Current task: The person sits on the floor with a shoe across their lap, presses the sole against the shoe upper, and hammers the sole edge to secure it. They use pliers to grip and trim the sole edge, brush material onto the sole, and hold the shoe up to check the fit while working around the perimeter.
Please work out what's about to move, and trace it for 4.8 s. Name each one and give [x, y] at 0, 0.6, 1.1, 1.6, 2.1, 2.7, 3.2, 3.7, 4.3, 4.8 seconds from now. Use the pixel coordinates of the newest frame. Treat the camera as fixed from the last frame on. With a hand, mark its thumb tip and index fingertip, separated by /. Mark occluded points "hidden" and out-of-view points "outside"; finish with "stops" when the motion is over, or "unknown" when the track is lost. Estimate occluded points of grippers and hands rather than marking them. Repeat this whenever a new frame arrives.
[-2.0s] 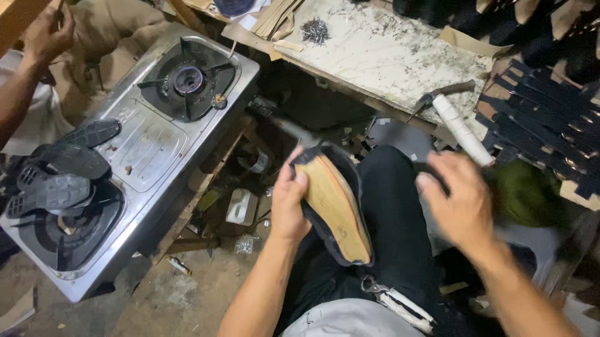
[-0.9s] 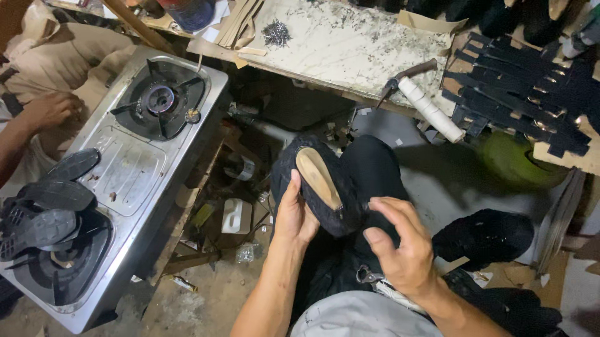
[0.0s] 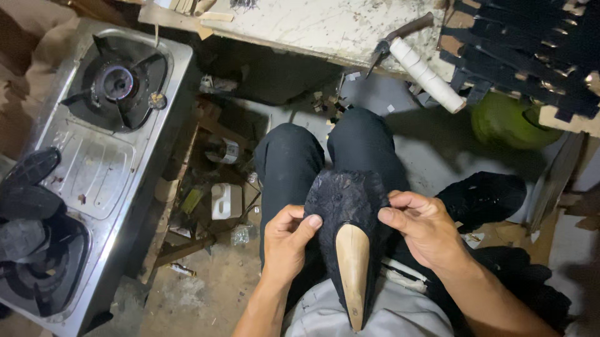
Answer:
black shoe upper on wooden last: [350, 239] [350, 254] [329, 213] [332, 166] [330, 174] stops
pincers with white-wrapped handles: [398, 273] [398, 273] [398, 273] [377, 278] [408, 193] [406, 205] [398, 178] [387, 161] [392, 175] [385, 180]
left hand: [319, 221]/[316, 217] [323, 235]/[360, 220] [299, 200]/[325, 176] [360, 187]/[351, 162] [358, 190]/[347, 171] [359, 190]/[348, 173] [357, 190]/[347, 177] stops
right hand: [388, 217]/[389, 209] [386, 228]/[368, 222] [378, 235]/[381, 225] [386, 285]/[373, 264] [400, 200]/[392, 172] [393, 211]/[381, 200] [386, 180]/[387, 185] [382, 171]/[394, 179] [391, 188]/[401, 185] [385, 180]/[390, 187]

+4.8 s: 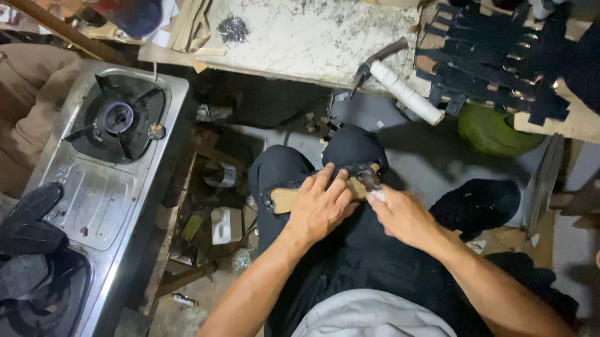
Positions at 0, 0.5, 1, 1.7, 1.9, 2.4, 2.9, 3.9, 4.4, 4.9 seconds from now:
black shoe upper on wooden last: [323, 190] [327, 190] [316, 197] [304, 183] [305, 183] [313, 187] [310, 184] [321, 180] [319, 177] [319, 174]
pincers with white-wrapped handles: [376, 191] [412, 191] [399, 207] [324, 229] [317, 235] [324, 241] [317, 234] [334, 226] [333, 218] [330, 217]
left hand: [353, 206]/[345, 191] [354, 204]/[347, 188] [380, 188]/[368, 175] [274, 220]/[255, 207] [278, 222]/[268, 203] [292, 235]/[287, 222] [285, 227]/[281, 209] [302, 223]/[297, 198] [293, 213]/[292, 193] [302, 202]/[293, 194]
right hand: [377, 191]/[383, 198] [389, 185]/[381, 190] [392, 213]/[387, 220] [324, 240]/[322, 242] [318, 240]/[312, 230] [330, 249]/[318, 233] [318, 236]/[311, 218] [341, 235]/[327, 217] [337, 224]/[330, 211] [335, 226]/[329, 211]

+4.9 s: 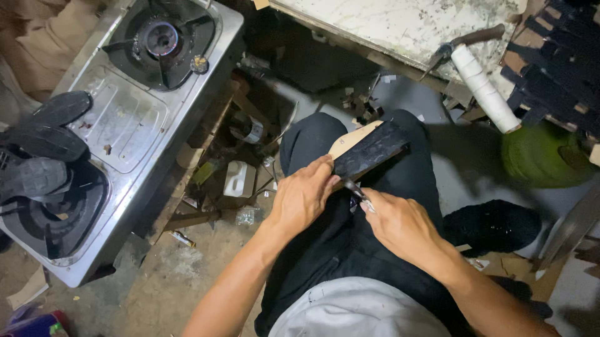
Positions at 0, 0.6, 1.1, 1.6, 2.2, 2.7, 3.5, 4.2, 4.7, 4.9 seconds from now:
black shoe upper on wooden last: [364, 154] [360, 156] [353, 160] [379, 198] [334, 168] [220, 61] [261, 107] [378, 200] [386, 177] [385, 199]
pincers with white-wrapped handles: [365, 200] [352, 187] [385, 188] [451, 192] [397, 226] [280, 59] [309, 68] [423, 193] [429, 175] [423, 181]
left hand: [337, 178]/[330, 167] [326, 181]/[325, 156] [321, 188]/[322, 159] [315, 197]/[309, 160] [307, 173]/[305, 167] [306, 182]/[308, 166] [220, 172]/[234, 133] [387, 186]/[376, 150] [397, 171]/[377, 114] [397, 190]/[385, 135]
right hand: [365, 210]/[363, 194] [353, 199]/[360, 194] [375, 191]/[376, 191] [419, 206]/[421, 188] [391, 224]/[396, 203] [270, 69]/[274, 38] [296, 95]/[297, 69] [419, 204]/[410, 197] [433, 192]/[413, 167] [434, 195]/[407, 161]

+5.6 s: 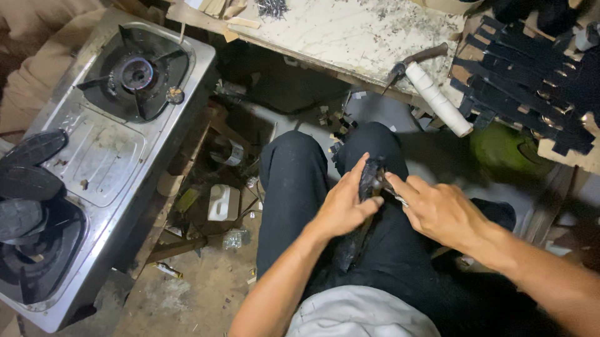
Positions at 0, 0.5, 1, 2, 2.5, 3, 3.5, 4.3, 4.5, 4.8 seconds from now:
black shoe upper on wooden last: [363, 211] [364, 211] [359, 212] [370, 213] [372, 219] [367, 219] [363, 229] [344, 215] [345, 213] [342, 210]
pincers with white-wrapped handles: [396, 195] [404, 202] [389, 196] [396, 201] [394, 212] [388, 214] [390, 237] [384, 143] [334, 52] [334, 22]
left hand: [377, 202]/[364, 155] [373, 187]/[370, 157] [369, 178]/[372, 152] [376, 180]/[374, 157] [379, 183]/[375, 162] [375, 181]/[378, 169] [360, 197]/[365, 179] [335, 170]/[338, 157] [337, 171]/[341, 157] [337, 172]/[338, 153]
right hand: [408, 208]/[388, 173] [399, 213]/[392, 204] [398, 212]/[392, 176] [398, 216]/[400, 184] [394, 219]/[389, 206] [388, 224]/[395, 200] [382, 243]/[381, 242] [381, 156]/[392, 155] [331, 60]/[337, 54] [321, 32]/[334, 19]

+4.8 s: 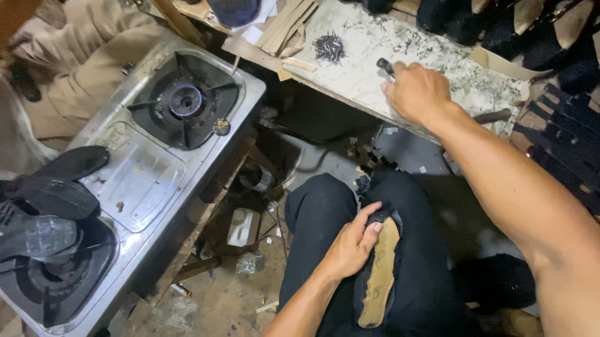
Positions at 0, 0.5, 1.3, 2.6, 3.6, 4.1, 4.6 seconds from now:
black shoe upper on wooden last: [380, 267] [381, 268] [378, 273] [377, 263] [378, 281] [370, 278] [419, 287]
pincers with white-wrapped handles: [392, 74] [415, 90] [415, 90] [415, 90] [415, 90] [438, 81] [452, 304]
hammer with white-wrapped handle: [483, 122] [479, 148] [426, 254] [458, 322] [522, 156] stops
left hand: [378, 226]/[379, 204] [383, 232]/[384, 208] [386, 232]/[384, 205] [347, 196]/[388, 199] [388, 258]/[382, 226] [377, 257]/[373, 231] [424, 287]/[425, 253]
right hand: [378, 83]/[392, 71] [464, 158]/[476, 132] [409, 264]/[409, 247] [424, 316]/[425, 280] [434, 127]/[440, 107] [456, 74]/[460, 47] [461, 321]/[443, 305]

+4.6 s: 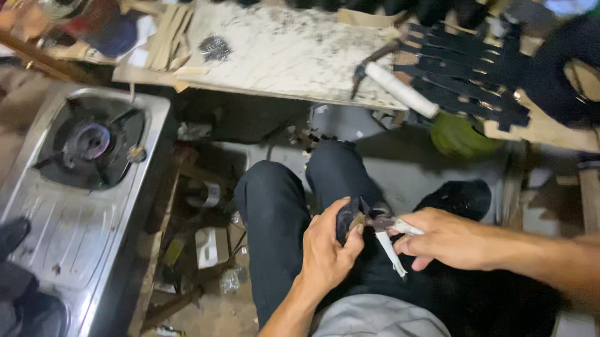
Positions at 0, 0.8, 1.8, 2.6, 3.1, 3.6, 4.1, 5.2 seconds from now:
black shoe upper on wooden last: [352, 229] [363, 232] [295, 198] [315, 209] [298, 211] [317, 216] [299, 221] [311, 237]
pincers with white-wrapped handles: [389, 234] [397, 232] [314, 182] [340, 200] [322, 214] [355, 213] [329, 227] [351, 243]
left hand: [357, 228]/[347, 198] [371, 233]/[362, 204] [268, 198]/[269, 164] [316, 212]/[305, 179] [292, 201]/[297, 177] [320, 219]/[306, 185] [291, 216]/[291, 190] [315, 239]/[302, 207]
right hand: [398, 244]/[384, 238] [402, 245]/[388, 216] [340, 187]/[306, 163] [379, 207]/[333, 181] [337, 222]/[318, 190] [383, 225]/[340, 192] [334, 233]/[320, 200] [361, 260]/[330, 233]

